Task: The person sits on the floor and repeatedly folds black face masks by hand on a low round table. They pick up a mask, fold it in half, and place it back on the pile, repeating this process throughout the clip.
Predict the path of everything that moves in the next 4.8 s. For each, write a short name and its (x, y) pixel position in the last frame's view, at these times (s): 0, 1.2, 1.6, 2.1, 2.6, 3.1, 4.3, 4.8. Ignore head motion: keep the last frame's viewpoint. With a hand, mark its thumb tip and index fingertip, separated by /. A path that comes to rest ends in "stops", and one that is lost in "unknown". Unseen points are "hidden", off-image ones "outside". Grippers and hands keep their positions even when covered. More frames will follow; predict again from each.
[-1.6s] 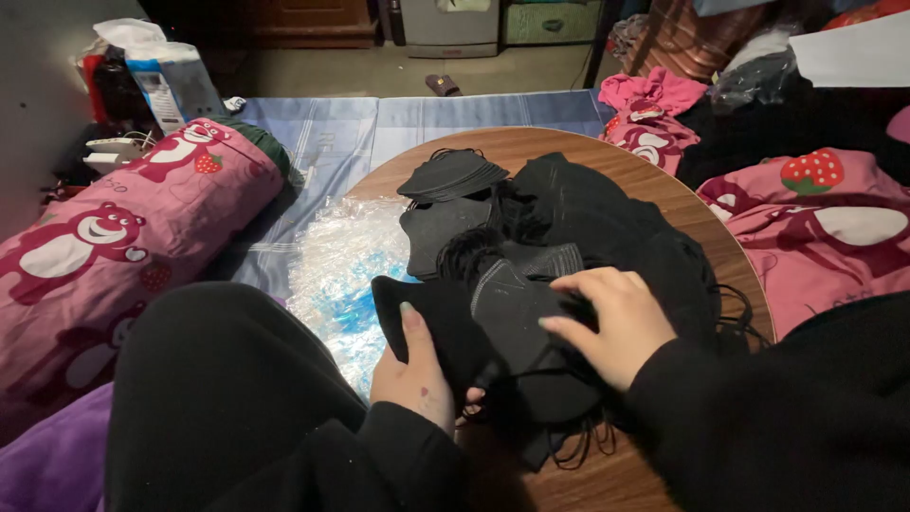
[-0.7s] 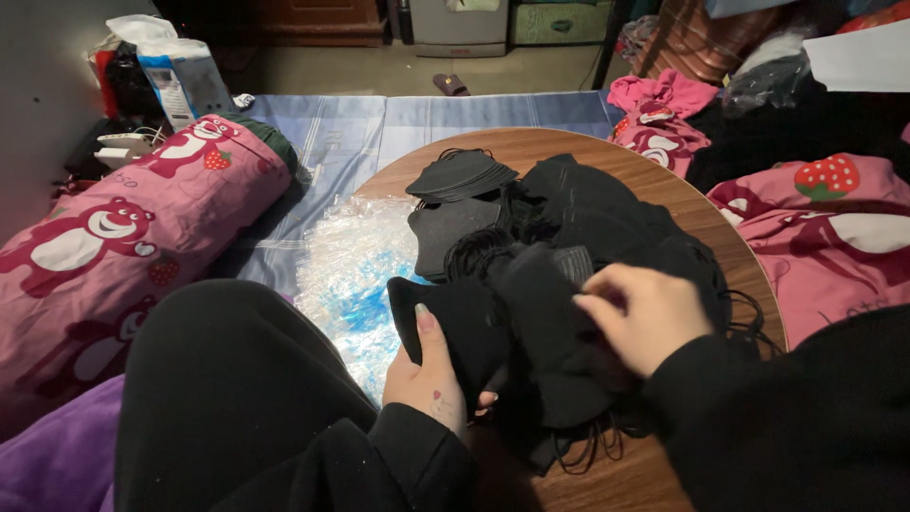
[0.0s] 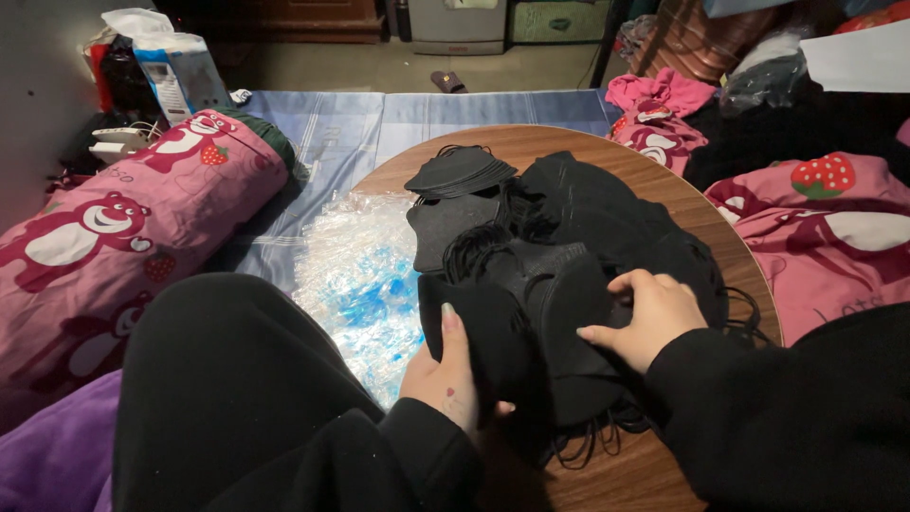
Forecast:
stack of folded black masks: (482, 337) (482, 339) (530, 364) (535, 367) (535, 369) (492, 347) (499, 343) (499, 345)
black face mask: (583, 316) (578, 303) (547, 348) (549, 358) hidden hidden hidden hidden
black face mask: hidden hidden hidden hidden hidden hidden (586, 314) (617, 256)
left hand: (441, 309)/(477, 341) (482, 309)/(499, 354) (534, 333)/(545, 370) (537, 343)/(541, 385) (536, 360)/(533, 400) (463, 310)/(483, 366) (472, 311)/(492, 365) (469, 311)/(497, 367)
right hand: (591, 336)/(620, 292) (617, 263)/(615, 251) (561, 313)/(544, 291) (554, 325)/(539, 306) (535, 366)/(505, 319) (567, 335)/(557, 303) (584, 329)/(592, 271) (660, 224)/(681, 225)

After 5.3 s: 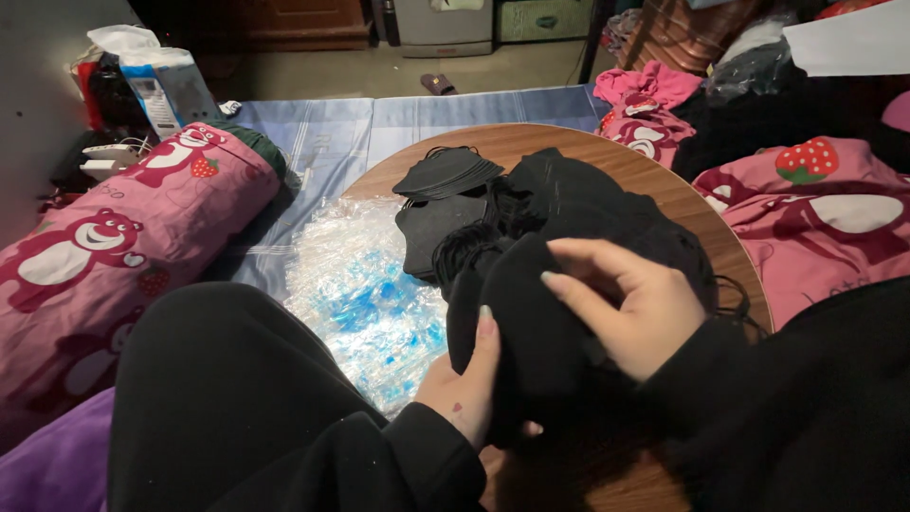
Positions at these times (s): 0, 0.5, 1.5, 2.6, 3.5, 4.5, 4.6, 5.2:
stack of folded black masks: (481, 341) (522, 364) (517, 358) (495, 343) (501, 347) stops
black face mask: (543, 324) (534, 355) hidden hidden hidden hidden hidden hidden
black face mask: hidden hidden hidden (579, 313) (579, 313) (579, 326) (581, 321) (573, 290)
left hand: (487, 313)/(498, 358) (521, 338)/(526, 373) (518, 351)/(522, 392) (473, 310)/(486, 357) (477, 314)/(494, 365) stops
right hand: (558, 291)/(552, 253) (529, 325)/(510, 286) (522, 360)/(499, 282) (594, 341)/(610, 261) (569, 343)/(583, 269) (563, 307)/(563, 287) (561, 298)/(565, 280) (597, 234)/(606, 236)

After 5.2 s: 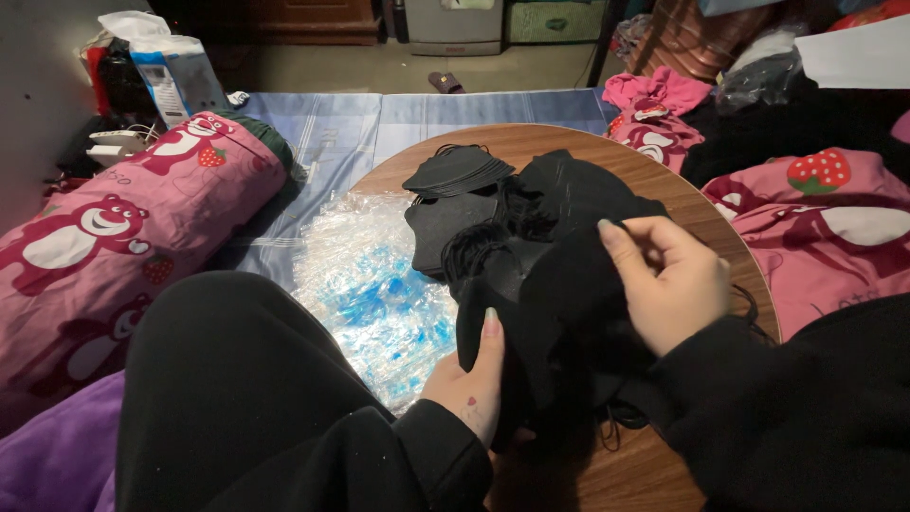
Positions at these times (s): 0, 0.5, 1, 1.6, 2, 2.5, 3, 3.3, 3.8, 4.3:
stack of folded black masks: (512, 348) (513, 351) (501, 348) (522, 356) (533, 364) (532, 369) (529, 371) (524, 373) (518, 363) (483, 338)
black face mask: (586, 292) (678, 253) (572, 328) (548, 342) (543, 355) hidden hidden hidden hidden hidden
left hand: (492, 317)/(507, 360) (495, 321)/(509, 364) (521, 331)/(525, 375) (515, 325)/(512, 362) (533, 343)/(539, 383) (530, 344)/(534, 384) (547, 374)/(545, 395) (545, 386)/(544, 403) (534, 371)/(533, 396) (457, 311)/(476, 347)
right hand: (611, 235)/(619, 238) (740, 193)/(727, 201) (587, 254)/(581, 252) (557, 312)/(543, 253) (547, 319)/(529, 268) (536, 312)/(515, 286) (522, 338)/(493, 280) (517, 353)/(484, 325) (523, 349)/(497, 285) (578, 329)/(568, 300)

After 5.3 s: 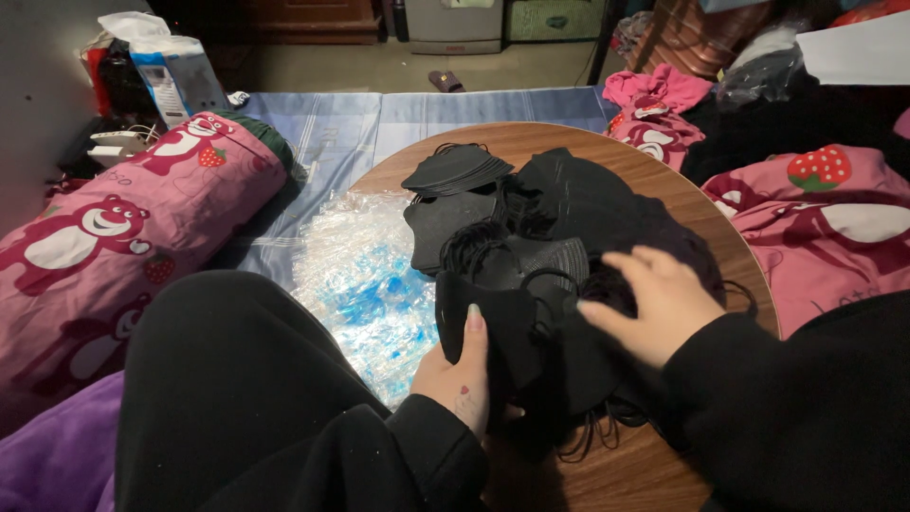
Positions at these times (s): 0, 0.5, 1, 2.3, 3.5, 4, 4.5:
left hand: (474, 313)/(496, 351) (477, 315)/(496, 351) (479, 315)/(494, 349) (483, 321)/(494, 352) (485, 322)/(496, 350) stops
right hand: (593, 313)/(614, 256) (585, 345)/(599, 294) (594, 312)/(608, 269) (565, 330)/(572, 279) (566, 344)/(561, 298) (565, 346)/(559, 299) (563, 351)/(558, 302)

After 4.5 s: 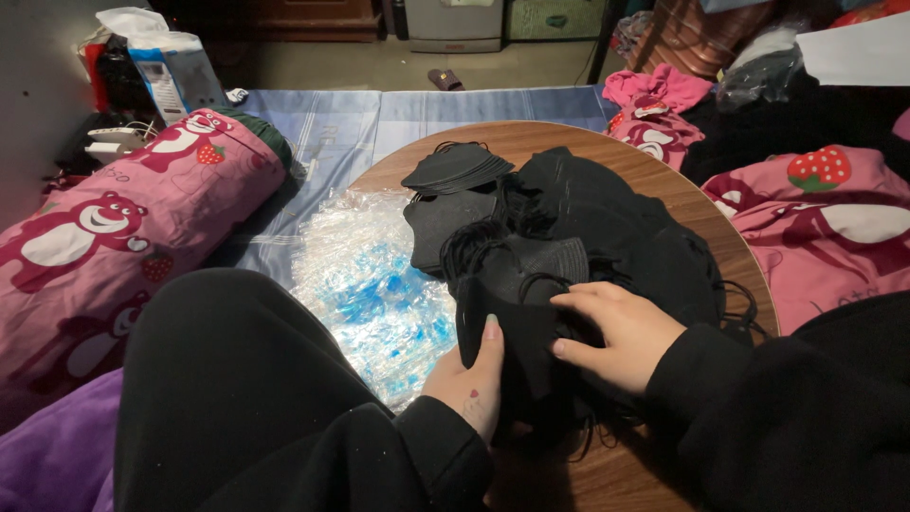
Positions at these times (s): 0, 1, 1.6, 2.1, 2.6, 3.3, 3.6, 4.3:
left hand: (492, 323)/(499, 352) (498, 331)/(506, 357) (503, 338)/(509, 365) (508, 340)/(513, 378) stops
right hand: (563, 350)/(559, 302) (561, 363)/(552, 310) (560, 368)/(549, 315) (560, 372)/(549, 318) stops

